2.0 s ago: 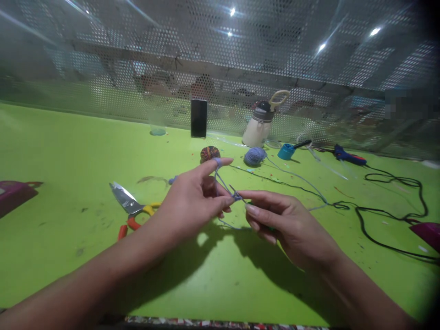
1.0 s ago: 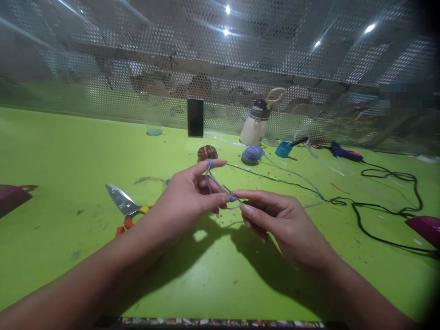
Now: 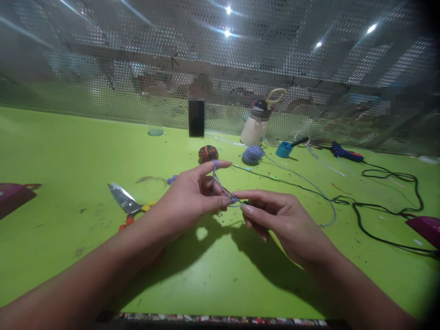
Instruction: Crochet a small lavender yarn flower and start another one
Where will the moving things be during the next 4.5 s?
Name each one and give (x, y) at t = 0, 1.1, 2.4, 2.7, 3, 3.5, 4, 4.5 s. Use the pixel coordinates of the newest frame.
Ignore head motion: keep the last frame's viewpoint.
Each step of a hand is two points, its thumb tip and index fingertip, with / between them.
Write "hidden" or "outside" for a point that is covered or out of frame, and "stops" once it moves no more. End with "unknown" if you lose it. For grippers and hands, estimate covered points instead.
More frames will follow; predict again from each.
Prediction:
green-handled crochet hook: (243, 205) (242, 195) (258, 204) (252, 195) (260, 199) (259, 191) (264, 191) (269, 198)
lavender yarn strand with crochet stitches: (232, 198) (223, 186) (229, 190) (230, 186) (228, 186) (228, 183) (233, 192) (245, 207)
left hand: (235, 200)/(232, 166) (228, 187)/(217, 152) (215, 179)/(221, 152) (213, 180)/(206, 204) (225, 174)/(228, 164) (230, 183)/(228, 168) (239, 196)/(226, 153) (245, 187)/(248, 169)
right hand: (240, 208)/(228, 195) (252, 207)/(230, 186) (254, 207)/(235, 193) (262, 202)/(236, 186) (269, 205)/(234, 187) (269, 200)/(237, 182) (249, 197)/(240, 185) (245, 202)/(250, 211)

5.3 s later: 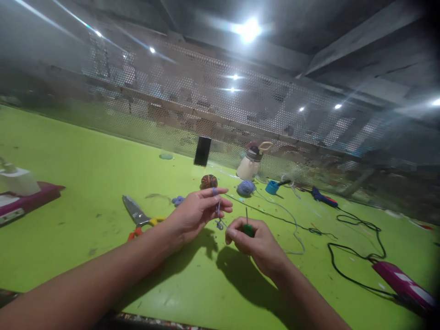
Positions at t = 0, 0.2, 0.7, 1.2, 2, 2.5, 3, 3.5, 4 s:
green-handled crochet hook: (247, 228) (245, 227) (248, 223) (251, 220) (260, 218) (264, 217) (258, 221) (251, 224) (250, 224)
lavender yarn strand with crochet stitches: (220, 223) (219, 216) (223, 219) (228, 218) (232, 205) (232, 206) (231, 211) (226, 211) (228, 214)
left hand: (224, 199)/(228, 190) (228, 198)/(230, 191) (232, 205)/(232, 200) (228, 207)/(233, 202) (226, 194)/(231, 183) (217, 187)/(212, 207) (228, 207)/(219, 223) (235, 213)/(221, 183) (237, 217)/(217, 180)
right hand: (227, 231)/(230, 241) (225, 230)/(229, 236) (228, 220)/(228, 222) (235, 222)/(240, 231) (240, 220)/(244, 227) (243, 212)/(249, 223) (240, 213)/(245, 228) (232, 215)/(236, 231) (230, 219)/(231, 230)

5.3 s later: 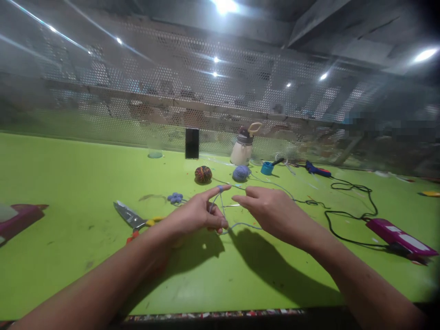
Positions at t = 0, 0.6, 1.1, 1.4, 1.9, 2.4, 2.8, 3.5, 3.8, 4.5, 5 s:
green-handled crochet hook: (244, 205) (240, 224) (244, 222) (239, 222) (235, 227) (237, 219) (250, 221) (255, 225) (248, 223) (241, 216) (241, 217)
lavender yarn strand with crochet stitches: (223, 214) (226, 223) (228, 216) (225, 213) (223, 207) (223, 206) (226, 213) (229, 219) (232, 217) (222, 213) (223, 210)
left hand: (231, 226)/(229, 188) (229, 226)/(236, 213) (231, 220)/(235, 199) (231, 218)/(233, 198) (226, 208)/(228, 185) (229, 208)/(226, 188) (231, 215)/(230, 194) (233, 223)/(235, 201) (237, 222)/(241, 209) (228, 199)/(232, 199) (234, 210)/(234, 197)
right hand: (247, 204)/(236, 202) (240, 226)/(246, 226) (238, 228)/(231, 230) (233, 226)/(246, 247) (227, 215)/(223, 221) (233, 217)/(232, 225) (247, 222)/(241, 223) (256, 226)/(247, 228) (242, 222)/(236, 225) (239, 221)/(224, 207) (239, 219)/(224, 207)

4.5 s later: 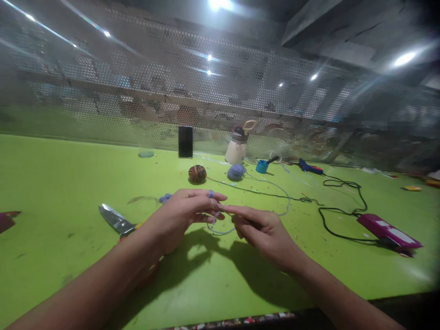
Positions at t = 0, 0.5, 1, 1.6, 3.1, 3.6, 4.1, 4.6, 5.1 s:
green-handled crochet hook: (236, 217) (237, 218) (230, 213) (243, 212) (238, 218) (240, 215) (247, 214) stops
lavender yarn strand with crochet stitches: (217, 214) (218, 212) (220, 203) (222, 207) (225, 209) (225, 211) (225, 208) (223, 208) (222, 210)
left hand: (223, 200)/(228, 200) (230, 211)/(229, 197) (223, 201)/(227, 185) (229, 206)/(229, 189) (218, 213)/(233, 181) (233, 211)/(220, 176) (230, 211)/(215, 169) (228, 212)/(214, 170) (227, 210)/(219, 173)
right hand: (235, 222)/(219, 208) (235, 221)/(219, 208) (226, 208)/(219, 199) (241, 217)/(232, 207) (229, 213)/(221, 213) (237, 217)/(230, 213) (245, 217)/(237, 211) (246, 219)/(237, 213) (245, 221)/(236, 215)

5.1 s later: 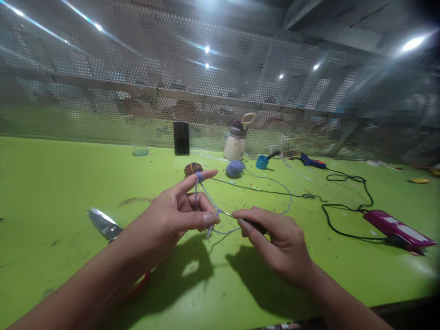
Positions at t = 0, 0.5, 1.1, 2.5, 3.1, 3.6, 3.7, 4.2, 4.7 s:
lavender yarn strand with crochet stitches: (217, 214) (215, 214) (219, 218) (215, 214) (221, 220) (226, 213) (227, 215) (221, 219) (225, 223)
left hand: (221, 215)/(214, 172) (218, 212)/(217, 173) (223, 222)/(225, 182) (214, 216)/(223, 181) (224, 229)/(233, 190) (228, 220)/(237, 193) (228, 221)/(232, 189) (206, 222)/(214, 219) (230, 235)/(221, 180)
right hand: (243, 225)/(232, 219) (242, 228)/(231, 223) (238, 224)/(229, 223) (242, 228)/(233, 224) (235, 222)/(227, 223) (236, 217)/(230, 222) (238, 220)/(232, 224) (245, 234)/(236, 227) (236, 219)/(234, 223)

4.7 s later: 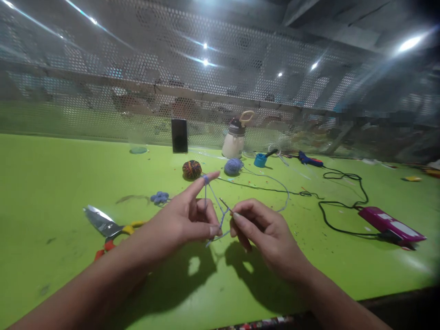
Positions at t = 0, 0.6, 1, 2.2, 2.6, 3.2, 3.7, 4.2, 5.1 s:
green-handled crochet hook: (237, 218) (240, 225) (233, 206) (235, 214) (235, 215) (236, 216) (237, 216) (238, 220) (236, 221)
lavender yarn strand with crochet stitches: (223, 220) (224, 199) (221, 204) (220, 209) (220, 209) (220, 209) (219, 210) (214, 217) (214, 216)
left hand: (228, 231)/(219, 177) (217, 222)/(233, 179) (223, 208)/(208, 171) (228, 211)/(209, 176) (224, 208)/(209, 176) (219, 212)/(209, 175) (219, 211)/(209, 177) (215, 214)/(211, 185) (218, 213)/(214, 184)
right hand: (233, 216)/(232, 219) (228, 209)/(216, 198) (232, 206)/(222, 190) (232, 213)/(221, 203) (231, 213)/(220, 201) (233, 214)/(219, 201) (237, 216)/(220, 203) (249, 228)/(221, 217) (249, 229)/(218, 217)

